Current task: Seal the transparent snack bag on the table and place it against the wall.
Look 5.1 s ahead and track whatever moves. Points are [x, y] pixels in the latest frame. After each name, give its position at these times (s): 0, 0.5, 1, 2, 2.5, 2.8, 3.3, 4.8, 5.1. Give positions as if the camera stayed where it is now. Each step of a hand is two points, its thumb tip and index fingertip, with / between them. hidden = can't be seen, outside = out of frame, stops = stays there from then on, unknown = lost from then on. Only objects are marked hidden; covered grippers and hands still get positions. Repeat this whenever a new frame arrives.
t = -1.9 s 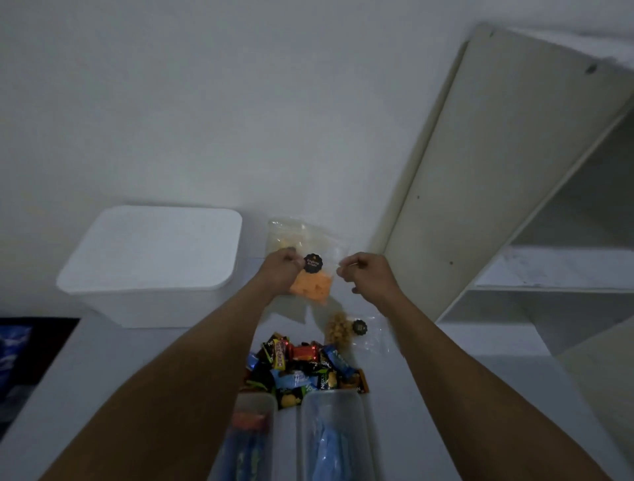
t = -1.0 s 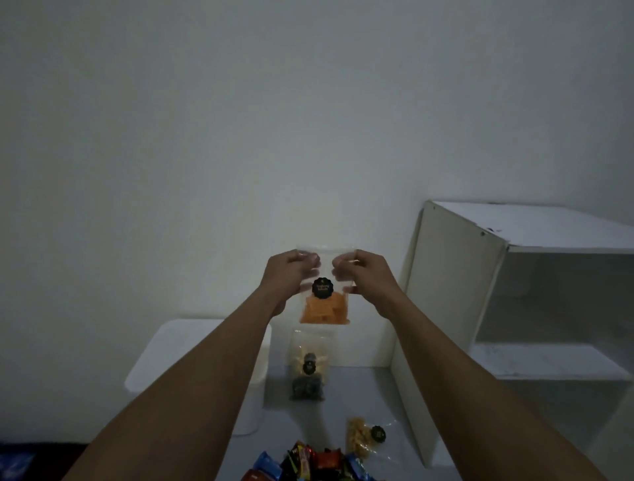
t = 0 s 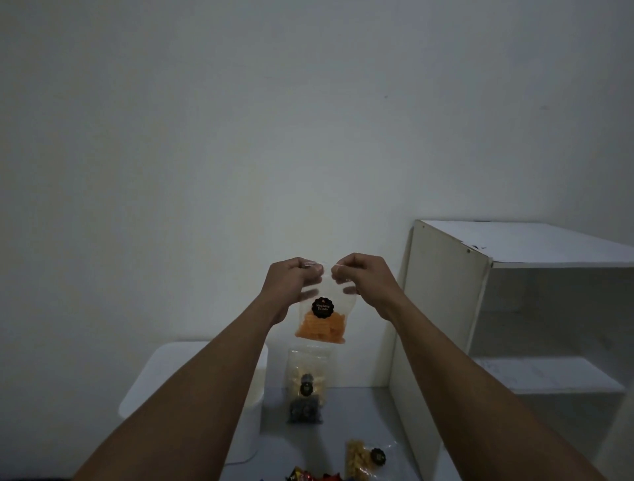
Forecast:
clear bag of orange snacks: [323, 310] [328, 313] [327, 312] [333, 301] [332, 300] [330, 301] [333, 304] [342, 307] [349, 315]
left hand: [319, 270]/[320, 271] [317, 271]/[319, 270] [319, 271]/[320, 274] [330, 265]/[327, 270] [328, 266]/[328, 268] [329, 265]/[328, 268] [333, 269]/[331, 272] [331, 264]/[329, 273] [336, 279]/[335, 284]
right hand: [335, 268]/[336, 272] [336, 271]/[336, 274] [334, 272]/[334, 275] [350, 270]/[351, 272] [356, 267]/[355, 269] [358, 269]/[354, 270] [354, 268]/[354, 273] [355, 274]/[356, 274] [368, 301]/[366, 298]

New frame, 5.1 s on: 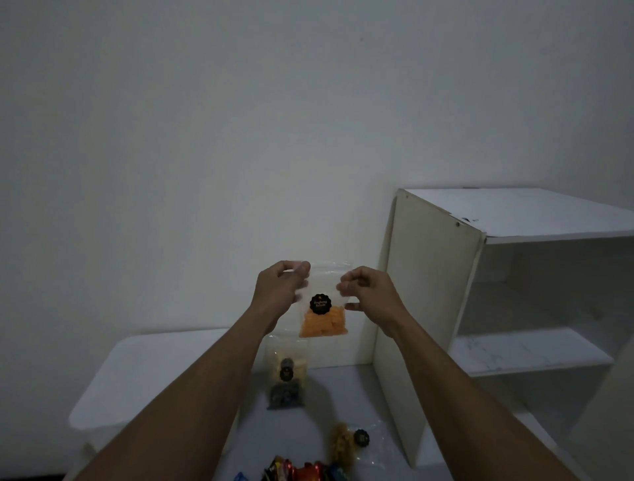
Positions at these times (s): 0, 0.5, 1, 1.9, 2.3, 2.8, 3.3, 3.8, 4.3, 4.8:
clear bag of orange snacks: [323, 303] [342, 329] [330, 327] [338, 324] [342, 347] [335, 365] stops
clear bag of golden nugget snacks: [356, 442] [356, 442] [356, 442] [356, 442] [356, 442] [356, 442] [356, 442] [351, 428] [328, 359] [307, 324]
left hand: [307, 264]/[306, 269] [323, 296]/[315, 304] [335, 295]/[337, 297] [326, 309]/[316, 305] [330, 350]/[332, 348] [328, 372]/[336, 373] [342, 409]/[336, 386] [331, 419]/[341, 419] [319, 345]/[316, 340] [298, 276]/[298, 279]
right hand: [344, 287]/[343, 284] [358, 316]/[359, 313] [344, 291]/[347, 306] [357, 320]/[350, 320] [363, 336]/[352, 334] [352, 357]/[351, 349] [353, 403]/[352, 390] [366, 423]/[366, 412] [334, 339]/[334, 340] [313, 280]/[314, 283]

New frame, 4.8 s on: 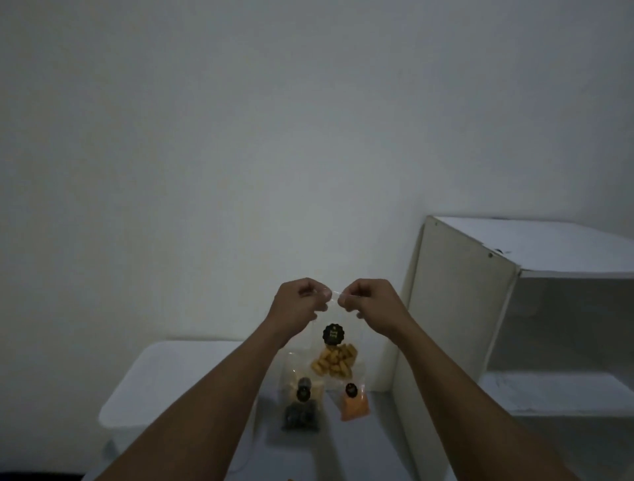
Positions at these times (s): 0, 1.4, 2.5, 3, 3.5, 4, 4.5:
clear bag of golden nugget snacks: [335, 341] [335, 301] [341, 297] [335, 296] [332, 296] [331, 296] [337, 309]
left hand: [328, 293]/[327, 296] [334, 257]/[331, 261] [332, 253]/[334, 260] [339, 247]/[338, 259] [336, 251]/[333, 260] [331, 247]/[332, 257] [343, 254]/[344, 264]
right hand: [341, 298]/[343, 301] [361, 258]/[357, 262] [347, 258]/[347, 265] [356, 258]/[356, 265] [363, 262]/[362, 269] [356, 264]/[355, 269] [355, 266]/[353, 274]

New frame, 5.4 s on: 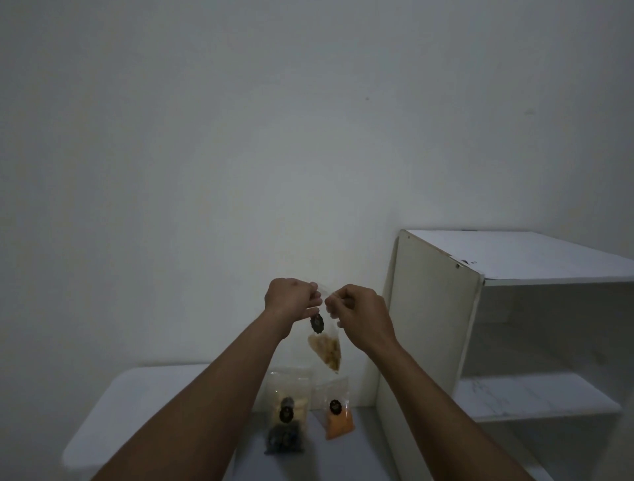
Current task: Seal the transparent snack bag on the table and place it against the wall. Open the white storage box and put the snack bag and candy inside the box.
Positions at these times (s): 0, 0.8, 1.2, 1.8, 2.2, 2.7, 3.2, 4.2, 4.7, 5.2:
clear bag of golden nugget snacks: [324, 332] [319, 345] [322, 352] [341, 409] [340, 431] [336, 414] stops
white storage box lid: [144, 411] [144, 411] [144, 411] [144, 411] [144, 411] [144, 411] [144, 411] [180, 411] [179, 415] [177, 408]
left hand: [314, 288]/[315, 294] [320, 311]/[323, 312] [319, 311]/[319, 313] [327, 398]/[333, 405] [329, 421]/[337, 430] [322, 413]/[320, 408] [328, 424]/[325, 427] [134, 405]/[116, 390] [128, 420]/[96, 421] [127, 412]/[101, 407]
right hand: [329, 297]/[330, 306] [333, 317]/[330, 325] [337, 345]/[332, 347] [358, 397]/[354, 386] [354, 420]/[350, 415] [350, 414]/[350, 403] [351, 413]/[356, 409] [209, 396]/[232, 389] [202, 406]/[240, 401] [205, 396]/[238, 381]

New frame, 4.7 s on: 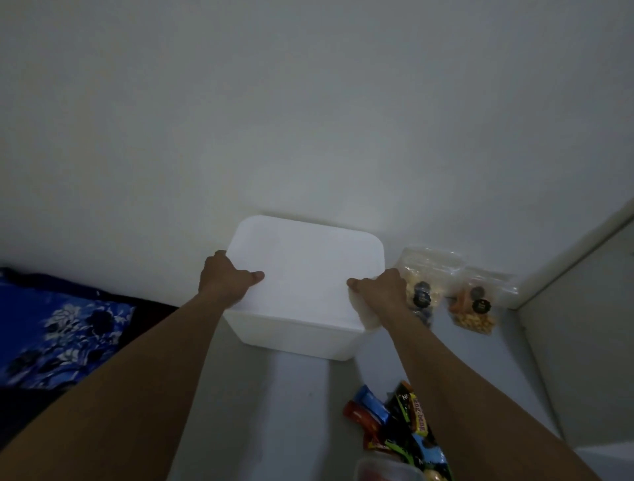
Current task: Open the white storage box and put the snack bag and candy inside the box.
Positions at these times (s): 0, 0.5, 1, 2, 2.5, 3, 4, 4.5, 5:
white storage box lid: [304, 272] [304, 267] [296, 245] [241, 423] [240, 446] [243, 445] [268, 397] stops
left hand: [266, 274]/[231, 264] [265, 267]/[236, 253] [244, 235]/[209, 210] [142, 433]/[149, 400] [177, 453]/[164, 416] [195, 459]/[186, 408] [470, 368]/[453, 334] [439, 298]/[427, 281] [425, 291]/[413, 276]
right hand: [345, 278]/[380, 279] [352, 270]/[387, 259] [354, 253]/[377, 240] [294, 479]/[330, 454] [294, 480]/[319, 467] outside/[318, 458] [512, 370]/[531, 350] [508, 304]/[523, 285] [501, 295]/[496, 280]

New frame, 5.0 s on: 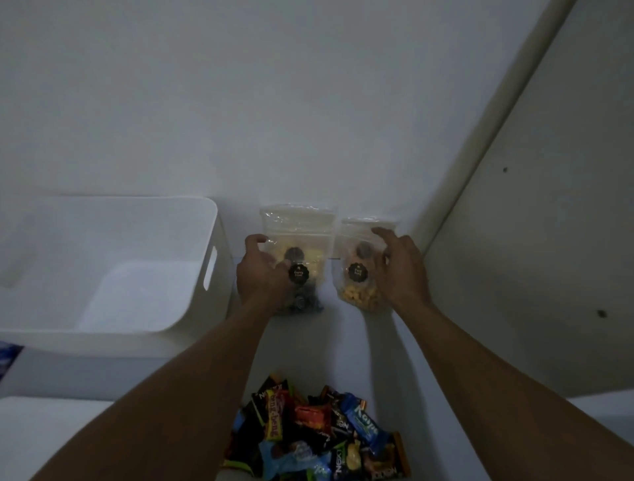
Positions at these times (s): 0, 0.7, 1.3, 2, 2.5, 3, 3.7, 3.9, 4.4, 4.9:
clear bag of golden nugget snacks: [361, 275] [389, 262] [306, 183] [128, 220] [163, 266] [154, 255] hidden hidden hidden [183, 251]
clear bag of dark snacks: [298, 279] [308, 275] [155, 176] outside [20, 239] [53, 255] [161, 271] [161, 267] [178, 276] [178, 276]
left hand: [288, 260]/[271, 243] [305, 235]/[323, 214] [103, 73]/[145, 46] outside [1, 175]/[21, 167] [53, 209]/[66, 202] [163, 227]/[174, 218] [164, 229]/[172, 214] [206, 197]/[213, 192] [278, 223]/[265, 206]
right hand: [376, 250]/[372, 231] [405, 241]/[392, 217] [343, 120]/[302, 94] [120, 166]/[113, 156] [160, 240]/[154, 231] [176, 225]/[177, 210] [182, 240]/[214, 213] [177, 237]/[213, 214] [288, 244]/[295, 212] [376, 244]/[380, 217]

